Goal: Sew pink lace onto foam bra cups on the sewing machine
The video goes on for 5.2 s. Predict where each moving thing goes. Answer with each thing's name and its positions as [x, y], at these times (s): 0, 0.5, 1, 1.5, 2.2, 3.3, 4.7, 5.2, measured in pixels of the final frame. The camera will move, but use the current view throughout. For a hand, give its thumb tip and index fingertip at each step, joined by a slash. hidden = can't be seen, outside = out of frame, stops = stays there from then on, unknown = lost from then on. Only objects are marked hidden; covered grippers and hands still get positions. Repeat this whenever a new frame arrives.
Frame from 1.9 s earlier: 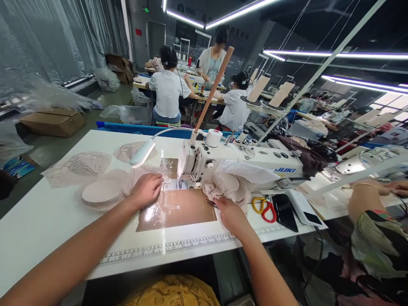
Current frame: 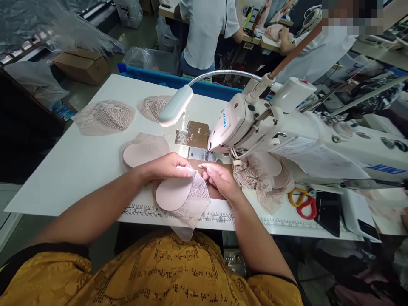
pink lace foam bra cup: [180, 196] [182, 199] [182, 202] [190, 176] [191, 178] [186, 161] [175, 194] [177, 198]
small metal thread snips: [204, 170] [197, 174] [200, 176] [210, 171] [209, 172] [206, 172] [198, 170] [196, 171]
left hand: [194, 175]/[191, 177] [197, 178]/[184, 183] [197, 181]/[192, 182] [187, 150]/[186, 150] [203, 169]/[205, 160] [198, 161]/[205, 155] [188, 177]/[188, 170] [190, 177]/[192, 179]
right hand: [206, 169]/[198, 166] [199, 175]/[195, 175] [194, 178]/[201, 177] [212, 174]/[204, 168] [212, 174]/[205, 164] [210, 173]/[205, 162] [190, 172]/[190, 174] [201, 173]/[196, 168]

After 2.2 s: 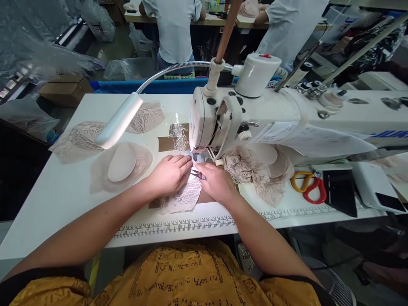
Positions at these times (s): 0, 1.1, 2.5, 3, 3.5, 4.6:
pink lace foam bra cup: [181, 185] [173, 168] [161, 209] [164, 212] [166, 213] [200, 226]
pink lace foam bra cup: [121, 165] [121, 165] [121, 165] [121, 165] [121, 165] [138, 201]
small metal thread snips: [199, 175] [197, 175] [181, 178] [180, 179] [178, 181] [178, 176]
left hand: [190, 174]/[193, 162] [184, 166]/[192, 157] [169, 188]/[172, 179] [172, 188]/[177, 189] [176, 186]/[176, 189] [157, 166]/[154, 169]
right hand: [202, 176]/[194, 167] [200, 176]/[194, 165] [172, 182]/[175, 184] [185, 181]/[182, 175] [178, 183]/[178, 181] [167, 186]/[172, 182]

